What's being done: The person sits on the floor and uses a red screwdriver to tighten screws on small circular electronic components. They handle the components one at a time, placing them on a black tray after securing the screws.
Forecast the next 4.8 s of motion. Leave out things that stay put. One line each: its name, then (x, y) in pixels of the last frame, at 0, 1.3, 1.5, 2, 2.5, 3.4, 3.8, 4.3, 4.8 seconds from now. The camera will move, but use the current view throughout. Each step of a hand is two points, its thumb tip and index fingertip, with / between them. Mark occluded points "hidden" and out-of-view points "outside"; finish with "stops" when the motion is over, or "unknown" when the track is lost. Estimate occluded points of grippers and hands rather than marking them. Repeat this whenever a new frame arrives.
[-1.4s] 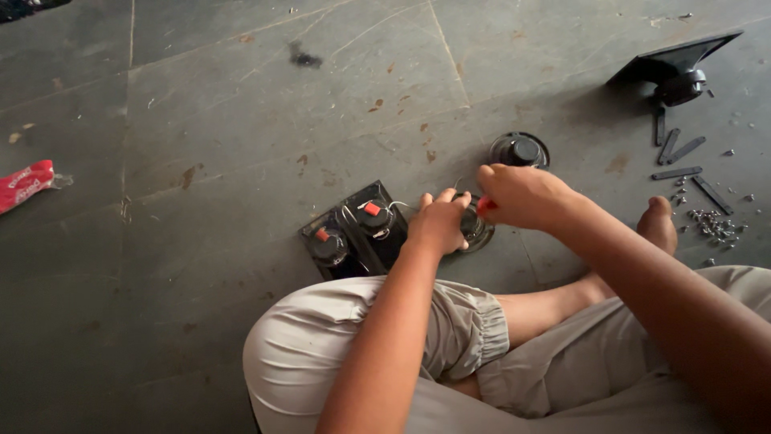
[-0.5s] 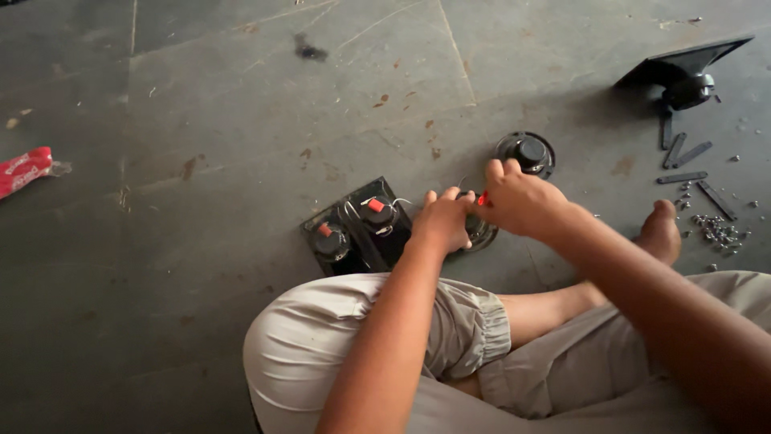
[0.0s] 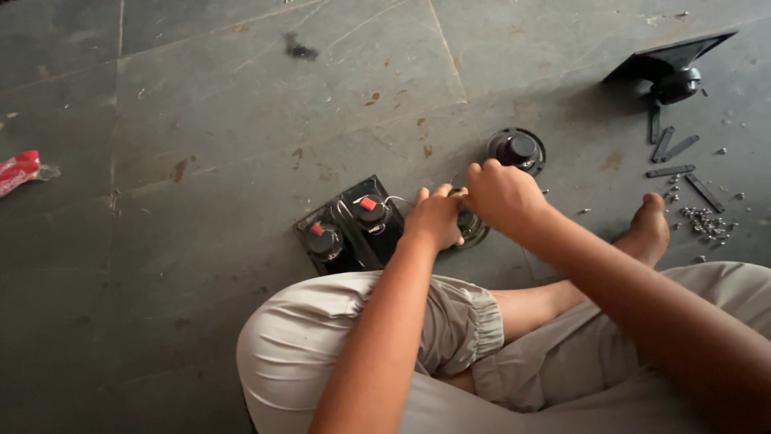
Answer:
red-handled stubby screwdriver: hidden (505, 202) (512, 199) (533, 162) (548, 157) (567, 152) (546, 162) (531, 233) (546, 237)
round black tweeter speaker: (464, 221) (468, 216) (468, 217) (477, 194) (513, 158) (474, 220) (470, 219) (470, 226) (461, 214)
left hand: (457, 242)/(467, 191) (464, 240)/(467, 192) (465, 240)/(468, 192) (480, 216)/(462, 173) (507, 196)/(481, 139) (449, 210)/(456, 191) (464, 196)/(448, 191) (471, 234)/(476, 188) (457, 212)/(470, 190)
right hand: (468, 200)/(486, 192) (498, 185)/(524, 208) (508, 185)/(532, 200) (540, 147)/(522, 161) (560, 136)/(532, 142) (568, 138)/(569, 135) (547, 156)/(552, 152) (538, 253)/(533, 243) (551, 209)/(564, 190)

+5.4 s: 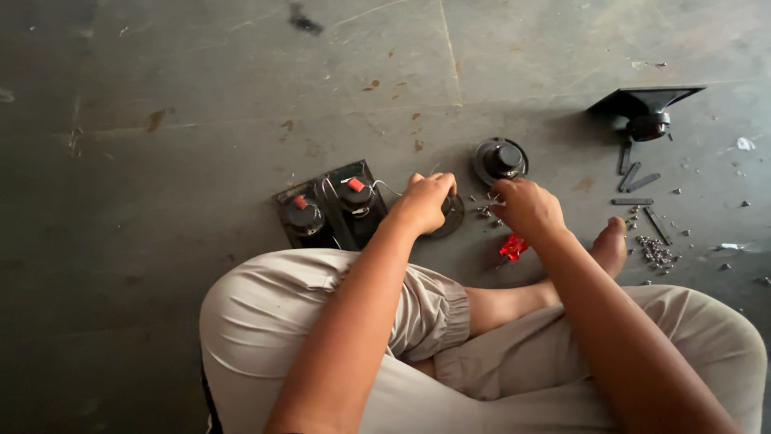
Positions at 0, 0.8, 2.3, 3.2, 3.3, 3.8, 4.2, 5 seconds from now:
red-handled stubby screwdriver: (512, 248) (512, 248) (512, 248) (512, 248) (512, 248) (512, 248) (525, 205) (494, 184)
round black tweeter speaker: (438, 212) (443, 208) (452, 213) stops
left hand: (433, 209)/(449, 194) (437, 208)/(458, 173) (451, 217)/(466, 178) (454, 224)/(465, 188) (454, 226)/(462, 187) (454, 227)/(461, 186) (455, 227)/(462, 187) (447, 225)/(455, 189)
right hand: (495, 207)/(494, 194) (509, 169)/(504, 170) (476, 212)/(476, 203) (470, 212)/(477, 211) (471, 211)/(477, 212) (508, 228)/(541, 241) (514, 192)/(520, 203) (475, 193)/(497, 183)

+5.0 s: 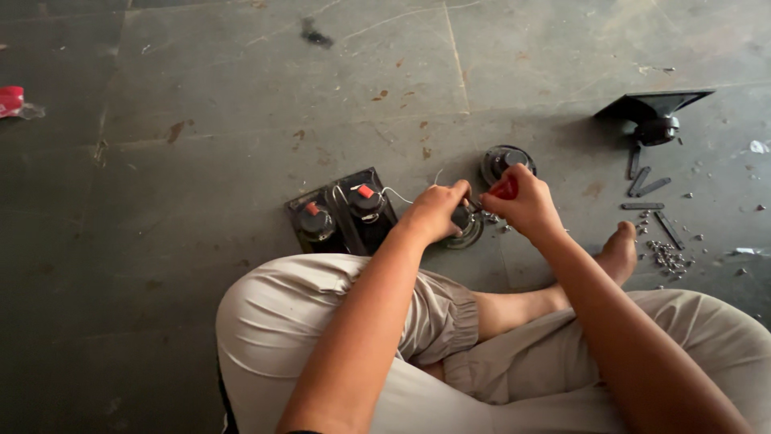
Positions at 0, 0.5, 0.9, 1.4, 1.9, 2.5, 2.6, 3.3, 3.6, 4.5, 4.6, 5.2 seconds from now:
red-handled stubby screwdriver: (502, 189) (499, 190) (490, 194) (484, 192) (485, 208) (479, 205) (487, 197) (477, 210) (480, 202) stops
right hand: (483, 198)/(505, 189) (479, 200)/(499, 188) (473, 208)/(483, 182) (467, 198)/(493, 183) (483, 218)/(492, 206) (482, 200)/(508, 189) (478, 200)/(510, 189) (480, 201)/(490, 189) (474, 204)/(486, 188) (480, 205)/(490, 190) (486, 195)/(504, 193) (475, 205)/(498, 168)

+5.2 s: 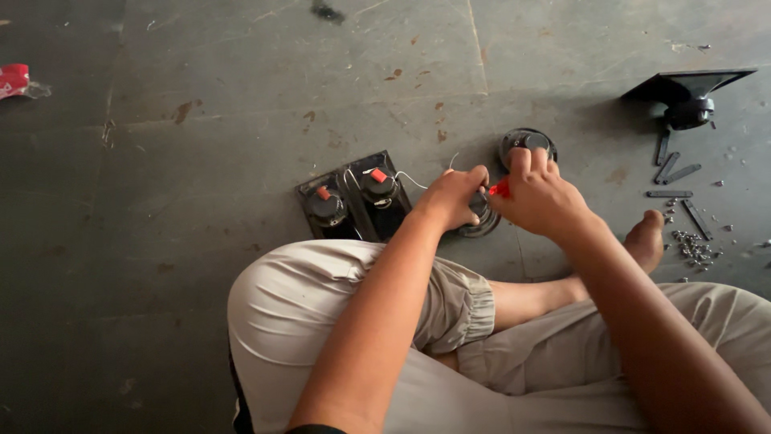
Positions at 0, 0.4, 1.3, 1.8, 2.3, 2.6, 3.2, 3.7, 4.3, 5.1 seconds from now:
red-handled stubby screwdriver: (500, 188) (497, 187) (502, 207) (496, 181) (510, 177) (496, 179) (508, 188) (500, 196) (516, 184) hidden
right hand: (490, 191)/(515, 152) (491, 182)/(517, 171) (510, 193)/(518, 195) (490, 192)/(500, 166) (498, 188)/(511, 182) (490, 192)/(499, 169) (500, 191)/(528, 174) (507, 204)/(514, 187) (514, 193)/(526, 168) (487, 182)/(519, 149)

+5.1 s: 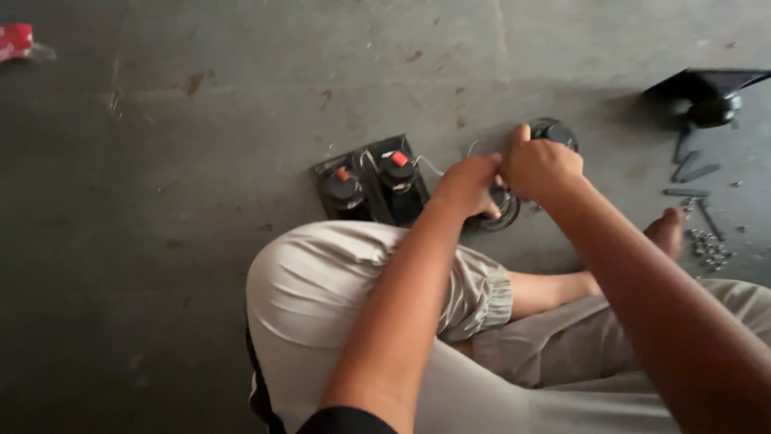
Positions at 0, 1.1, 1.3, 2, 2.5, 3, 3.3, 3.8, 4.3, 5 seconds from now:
red-handled stubby screwdriver: hidden (524, 181) (501, 180) (511, 190) (518, 194) (514, 184) (515, 184) (521, 188) (513, 188) (509, 183)
right hand: (501, 172)/(535, 140) (521, 193)/(531, 191) (511, 184)/(517, 167) (521, 200)/(524, 176) (532, 195)/(535, 196) (529, 189)/(525, 175) (525, 193)/(531, 184) (525, 187)/(545, 180) (529, 189)/(516, 172) (501, 169)/(519, 173)

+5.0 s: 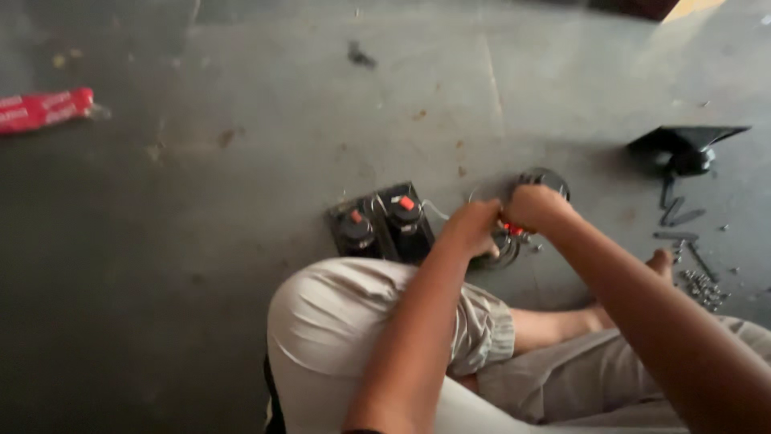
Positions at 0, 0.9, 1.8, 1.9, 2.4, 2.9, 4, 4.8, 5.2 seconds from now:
red-handled stubby screwdriver: (511, 227) (528, 228) (564, 211) (609, 209) (573, 237) (534, 270) (547, 273) stops
round black tweeter speaker: (495, 241) (498, 244) (488, 238) (484, 234) (476, 230) (480, 229) (484, 233) (486, 233) (489, 237)
left hand: (495, 253)/(497, 216) (499, 247)/(504, 219) (490, 242)/(488, 215) (486, 237)/(488, 211) (468, 198)/(466, 181) (469, 233)/(485, 206) (476, 246)/(481, 214) (484, 251)/(480, 217) (486, 253)/(488, 221)
right hand: (502, 213)/(520, 217) (526, 241)/(542, 235) (570, 205)/(565, 217) (615, 192)/(600, 203) (558, 233)/(571, 246) (541, 288)/(533, 268) (536, 243)/(532, 240) (558, 208)/(559, 206) (520, 232)/(518, 226)

